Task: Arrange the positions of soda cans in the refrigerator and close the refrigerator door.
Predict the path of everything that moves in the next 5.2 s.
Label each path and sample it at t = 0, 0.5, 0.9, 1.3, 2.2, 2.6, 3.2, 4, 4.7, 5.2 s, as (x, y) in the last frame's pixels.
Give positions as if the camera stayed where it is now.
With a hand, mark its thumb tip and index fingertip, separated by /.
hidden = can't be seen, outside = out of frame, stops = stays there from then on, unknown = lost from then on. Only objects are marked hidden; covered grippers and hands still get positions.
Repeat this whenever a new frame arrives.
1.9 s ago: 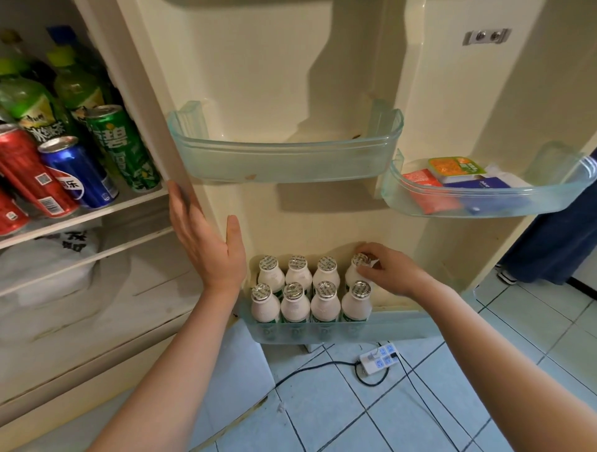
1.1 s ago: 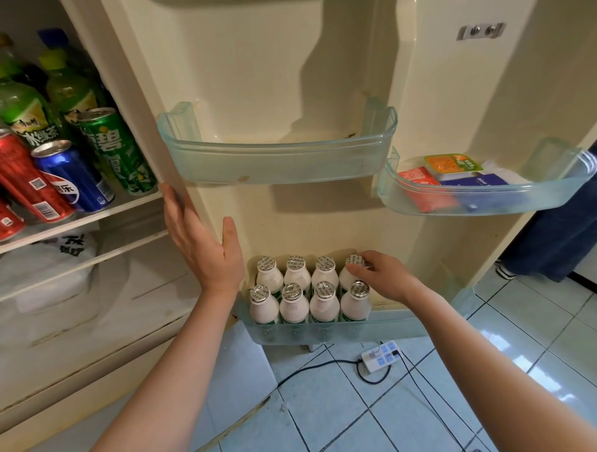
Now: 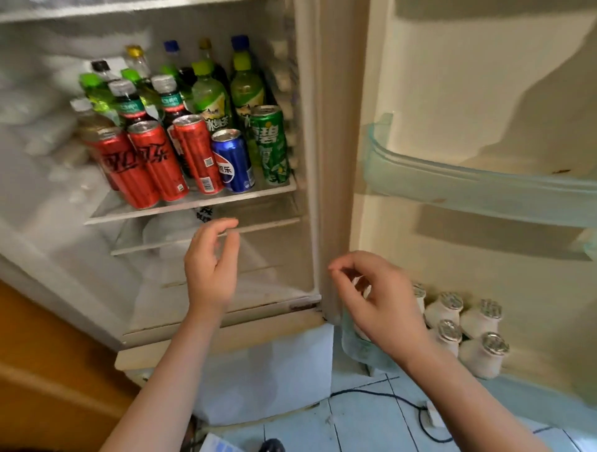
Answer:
blue Pepsi can: (233, 161) (233, 161) (233, 161) (228, 159) (230, 155) (192, 169) (152, 192) (108, 182) (95, 180) (90, 178)
green Sprite can: (271, 145) (271, 145) (271, 145) (271, 145) (271, 145) (271, 145) (271, 145) (266, 138) (265, 142) (205, 164)
red Coca-Cola can: (127, 170) (127, 170) (127, 170) (133, 170) (162, 165) (148, 160) stops
red Coca-Cola can: (160, 161) (160, 161) (160, 161) (160, 161) (178, 153) stops
left hand: (232, 231)/(238, 221) (169, 217)/(173, 208) (142, 189)/(141, 176) (139, 181)/(90, 160) (180, 180)/(129, 151) (145, 178)/(122, 153) (152, 201)/(132, 168) (118, 193)/(78, 164) (105, 197)/(71, 180) (155, 190)/(149, 165)
right hand: (335, 272)/(326, 273) (241, 195)/(238, 184) (223, 158)/(230, 130) (204, 161)/(226, 140) (208, 153)/(229, 133) (171, 162)/(195, 143) (151, 168)/(152, 156) (244, 150)/(268, 127) (245, 142)/(276, 123) (191, 151)/(217, 123)

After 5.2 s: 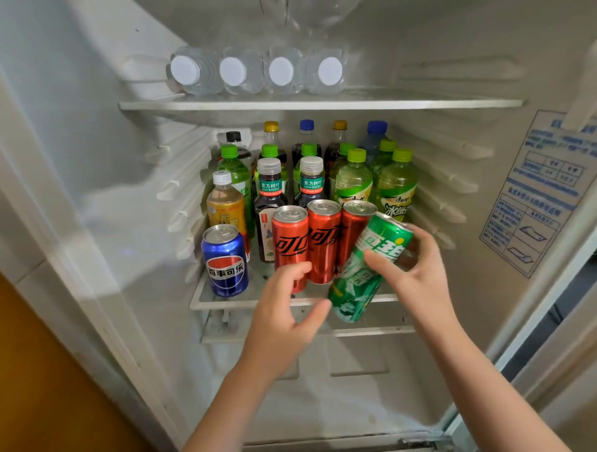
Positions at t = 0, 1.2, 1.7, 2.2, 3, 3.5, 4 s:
green Sprite can: (369, 267) (256, 262) (257, 257) stops
red Coca-Cola can: (323, 241) (323, 241) (323, 241) (323, 241) (323, 241) (331, 240) (336, 239)
red Coca-Cola can: (354, 228) (354, 228) (355, 239) (385, 237) (411, 242) stops
left hand: (327, 303)/(314, 265) (279, 288)/(241, 261) (278, 283)/(240, 258) (282, 272)/(239, 262) (342, 281)/(319, 255) (340, 281)/(319, 260) (348, 267)/(315, 247)
right hand: (366, 255)/(397, 224) (355, 256)/(380, 235) (345, 266)/(367, 241) (354, 270)/(385, 241) (383, 279)/(410, 250) (389, 279)/(412, 248) (386, 278)/(407, 246)

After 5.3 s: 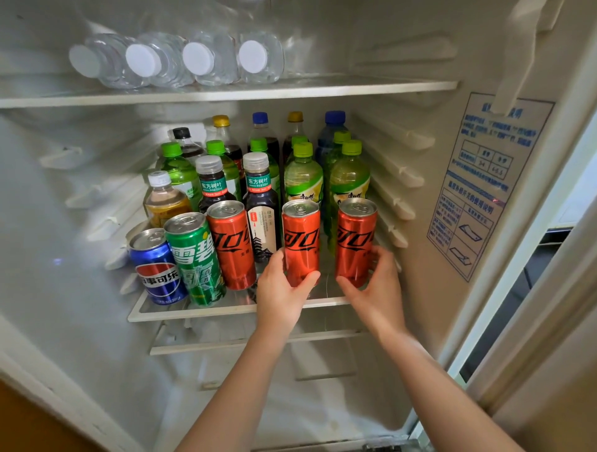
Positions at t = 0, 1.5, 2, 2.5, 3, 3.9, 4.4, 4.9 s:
green Sprite can: (195, 259) (195, 259) (195, 259) (195, 259) (195, 257) (208, 253) (205, 250) (200, 250)
red Coca-Cola can: (232, 245) (232, 245) (232, 245) (232, 245) (226, 246) (234, 249) (224, 248) (179, 267)
red Coca-Cola can: (301, 242) (304, 242) (286, 249) stops
red Coca-Cola can: (355, 241) (354, 242) (341, 239) stops
left hand: (317, 272)/(296, 252) (316, 280)/(297, 243) (287, 278)/(274, 248) (197, 242)/(177, 210) (202, 232)/(205, 209) (209, 243)/(218, 204) (209, 242)/(207, 188) (174, 271)/(132, 237)
right hand: (338, 277)/(367, 245) (337, 279)/(363, 248) (342, 280)/(377, 252) (256, 232)/(255, 211) (213, 222)/(214, 205) (247, 232)/(240, 202) (250, 230)/(239, 200) (201, 231)/(197, 193)

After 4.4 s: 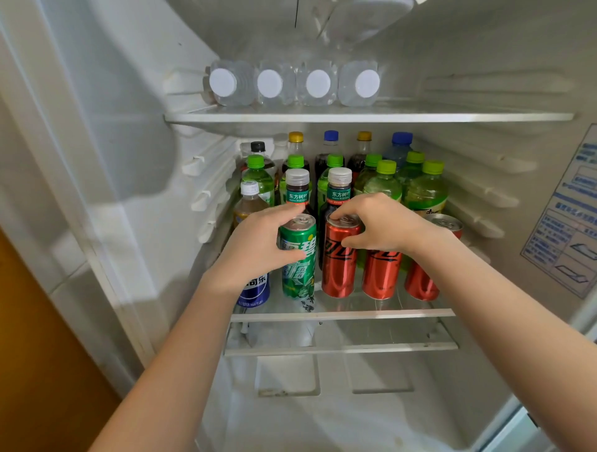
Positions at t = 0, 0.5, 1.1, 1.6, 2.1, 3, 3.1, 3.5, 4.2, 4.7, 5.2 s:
blue Pepsi can: (254, 288) (248, 267) stops
red Coca-Cola can: (340, 256) (329, 270) (329, 270) (329, 270) (329, 270) (341, 252) stops
red Coca-Cola can: (382, 266) (382, 266) (382, 266) (382, 266) (382, 266) (382, 266) (382, 266) (382, 266) (386, 254) stops
left hand: (301, 250)/(302, 200) (266, 276)/(231, 242) (267, 280)/(227, 252) (269, 292)/(228, 258) (269, 281)/(248, 262) (306, 288)/(275, 262) (303, 288)/(275, 262) (304, 289)/(277, 263) (307, 304)/(280, 273) (309, 300)/(280, 270) (307, 298)/(282, 271)
right hand: (340, 241)/(328, 212) (300, 240)/(295, 204) (293, 244)/(289, 212) (293, 244)/(290, 214) (363, 201)/(361, 187) (328, 282)/(351, 287) (328, 283)/(352, 287) (328, 283)/(352, 287) (375, 286)/(402, 281) (371, 281)/(389, 284) (409, 280)/(442, 268)

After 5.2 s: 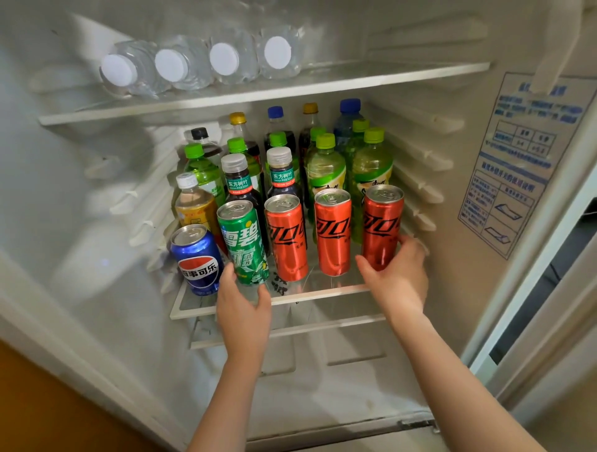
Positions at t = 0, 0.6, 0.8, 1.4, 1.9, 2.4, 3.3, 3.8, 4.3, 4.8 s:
white refrigerator door: (567, 387) (567, 387) (567, 387) (567, 387) (567, 387) (567, 387) (567, 387) outside outside outside
left hand: (262, 285)/(233, 261) (264, 284)/(235, 260) (263, 293)/(228, 269) (266, 361)/(261, 342) outside outside unknown
right hand: (361, 255)/(395, 239) (365, 257)/(393, 236) (368, 268)/(400, 239) (395, 373)/(404, 338) outside unknown

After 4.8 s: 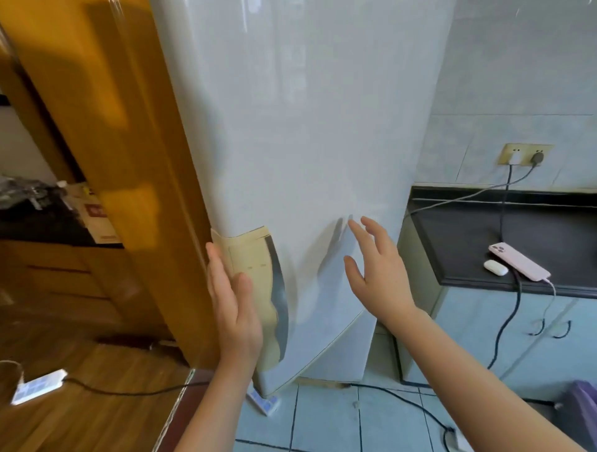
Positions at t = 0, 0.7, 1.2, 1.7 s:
white refrigerator door: (308, 168) (310, 129) (319, 115) (306, 107)
left hand: (246, 270)/(212, 245) (239, 189)/(194, 170) (243, 172)/(210, 154) (245, 172)/(208, 156)
right hand: (348, 255)/(353, 221) (305, 200)/(306, 174) (303, 197)/(302, 167) (297, 172)/(301, 153)

